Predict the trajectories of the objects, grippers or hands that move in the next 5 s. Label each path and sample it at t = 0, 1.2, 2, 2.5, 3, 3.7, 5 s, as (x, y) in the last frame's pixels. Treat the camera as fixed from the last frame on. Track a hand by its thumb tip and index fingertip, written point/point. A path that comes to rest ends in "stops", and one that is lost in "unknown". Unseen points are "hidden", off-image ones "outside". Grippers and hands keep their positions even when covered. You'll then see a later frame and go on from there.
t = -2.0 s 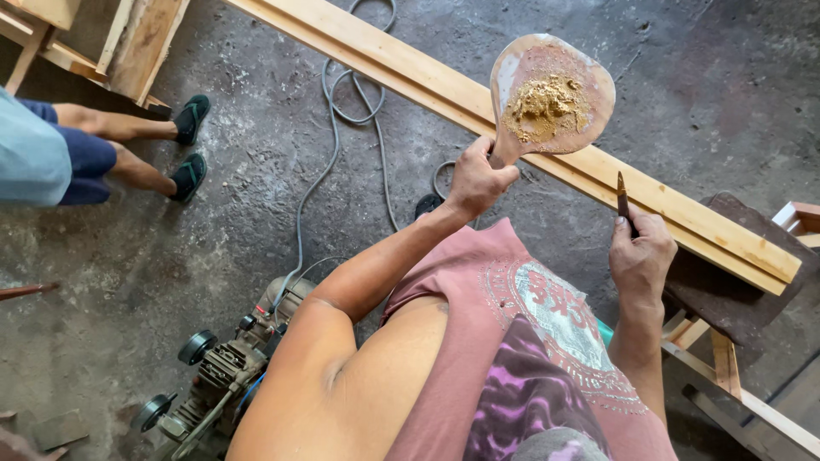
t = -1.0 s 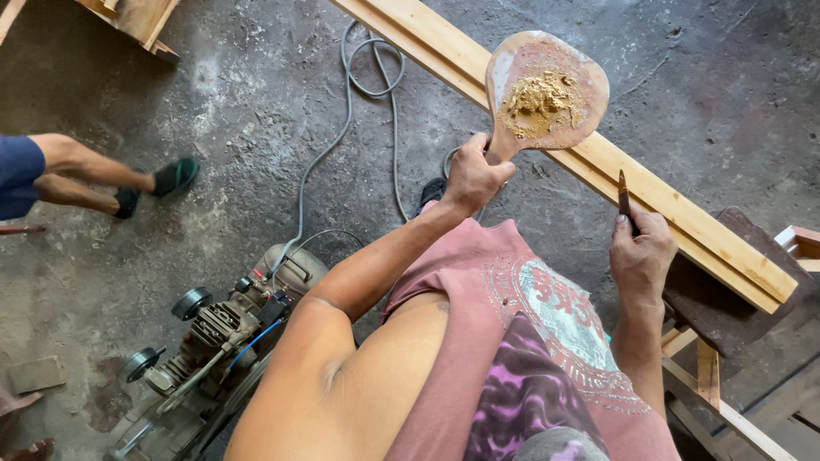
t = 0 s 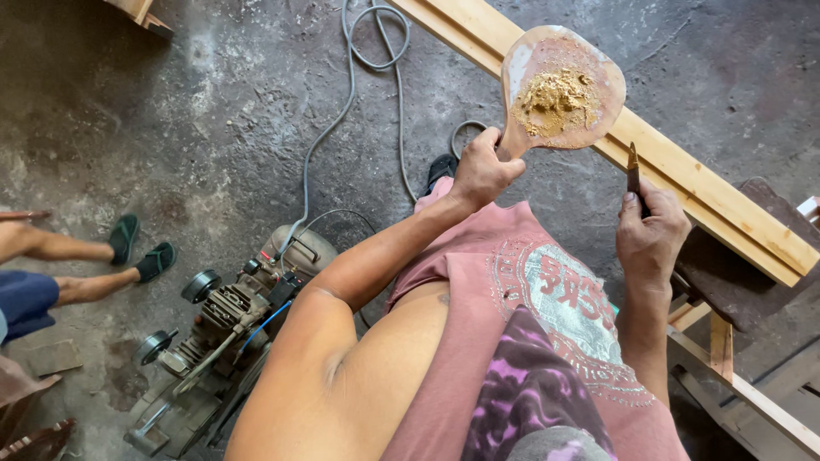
wooden paddle with yellow putty: (560, 92) (581, 104) outside (472, 20) (577, 96) (581, 122) (538, 120)
small black-handled putty knife: (633, 174) (639, 186) (580, 40) (588, 78) (704, 139) (692, 157) (672, 164)
left hand: (518, 161)/(508, 149) (533, 162)/(526, 151) (451, 56)/(441, 47) (493, 66)/(478, 57) (601, 136)/(586, 129) (600, 158)/(588, 153) (554, 150)/(543, 149)
right hand: (633, 193)/(635, 181) (634, 205)/(644, 187) (577, 44)/(579, 55) (588, 78)/(592, 89) (708, 142)/(713, 152) (695, 159)/(702, 171) (672, 164)/(677, 175)

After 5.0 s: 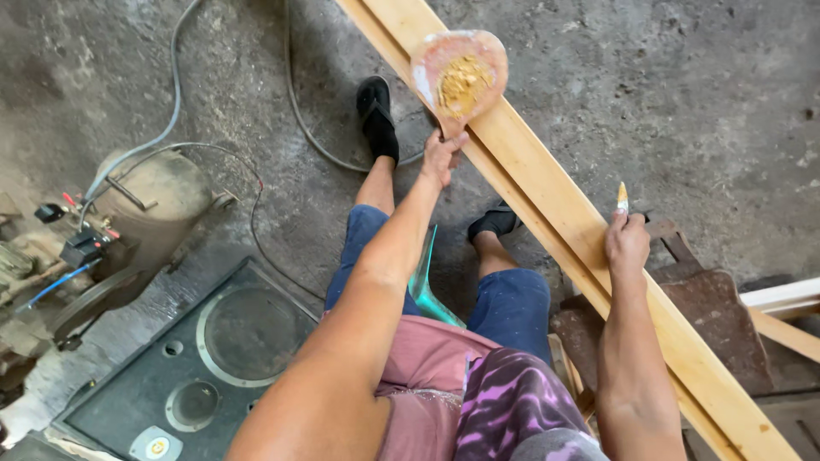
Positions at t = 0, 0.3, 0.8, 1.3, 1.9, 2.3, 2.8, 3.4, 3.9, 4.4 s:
wooden paddle with yellow putty: (459, 79) (423, 50) (367, 30) outside outside outside (463, 151) (524, 216) (421, 242) (613, 179)
small black-handled putty knife: (623, 206) (578, 154) (559, 147) (483, 26) outside (457, 74) (520, 262) (547, 320) (529, 326) (641, 310)
left hand: (465, 137)/(458, 127) (441, 105)/(436, 94) (379, 99)/(380, 85) outside outside (271, 43)/(270, 37) (413, 195)/(411, 186) (475, 254)/(472, 245) (377, 295)/(375, 285) (555, 233)/(554, 222)
right hand: (619, 208)/(623, 221) (577, 159)/(581, 172) (551, 157)/(557, 176) (473, 37)/(486, 58) outside (447, 85)/(451, 100) (508, 267)/(500, 278) (534, 330)/(541, 326) (508, 337)/(516, 338) (621, 314)/(627, 314)

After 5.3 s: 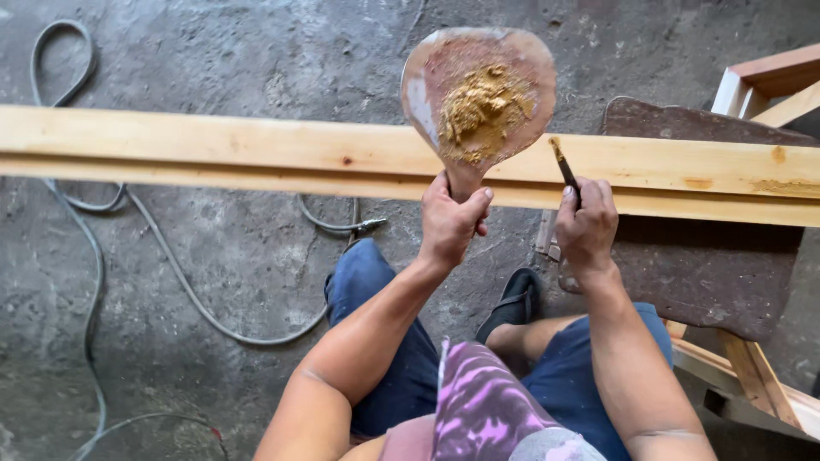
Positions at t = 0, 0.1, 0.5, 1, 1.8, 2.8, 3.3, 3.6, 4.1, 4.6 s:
wooden paddle with yellow putty: (477, 102) (478, 111) (447, 247) (431, 259) hidden hidden hidden hidden hidden hidden
small black-handled putty knife: (565, 169) (569, 178) (602, 285) (664, 313) (608, 214) (584, 206) (587, 209) (590, 212) hidden hidden
left hand: (487, 192)/(477, 185) (488, 201)/(476, 194) (479, 318)/(467, 309) (461, 329)/(451, 324) (491, 155)/(488, 173) (479, 176)/(477, 199) (487, 177)/(481, 201) (490, 180)/(483, 202) stops
right hand: (573, 190)/(574, 181) (577, 195)/(577, 186) (594, 308)/(595, 303) (657, 332)/(661, 328) (624, 235)/(620, 215) (589, 223)/(586, 196) (594, 217)/(590, 203) stops

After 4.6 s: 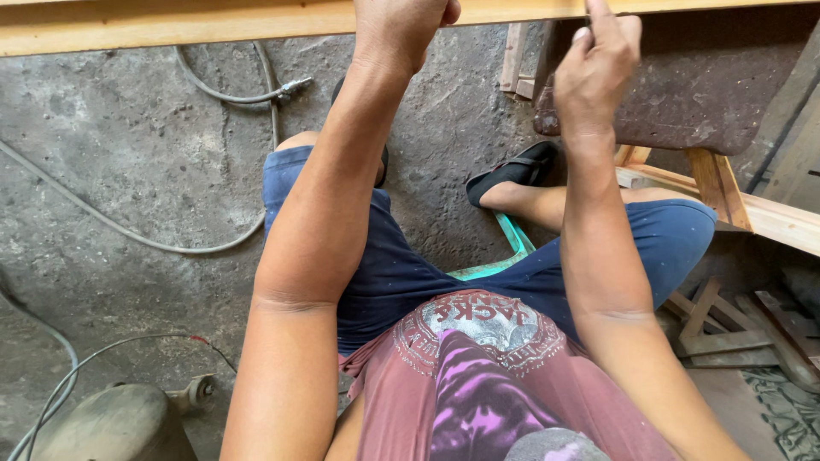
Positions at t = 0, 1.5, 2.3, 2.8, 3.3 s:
small black-handled putty knife: hidden (668, 25) (569, 93) (563, 61) (416, 6)
left hand: outside/(440, 18) outside unknown
right hand: (583, 31)/(578, 2) (673, 54)/(679, 27) (578, 124)/(566, 110) (581, 103)/(565, 79) (454, 34)/(427, 10)

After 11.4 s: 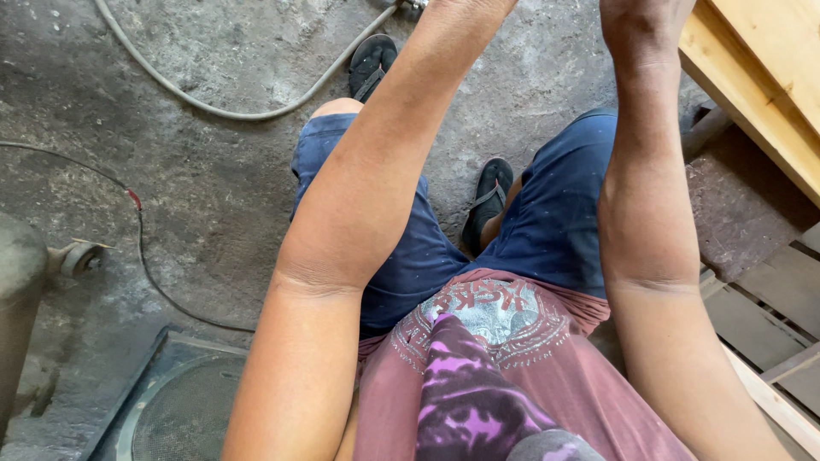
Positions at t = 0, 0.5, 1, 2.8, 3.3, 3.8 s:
wooden paddle with yellow putty: hidden hidden hidden hidden (588, 53) (584, 31)
small black-handled putty knife: hidden hidden outside outside (682, 62) (653, 99)

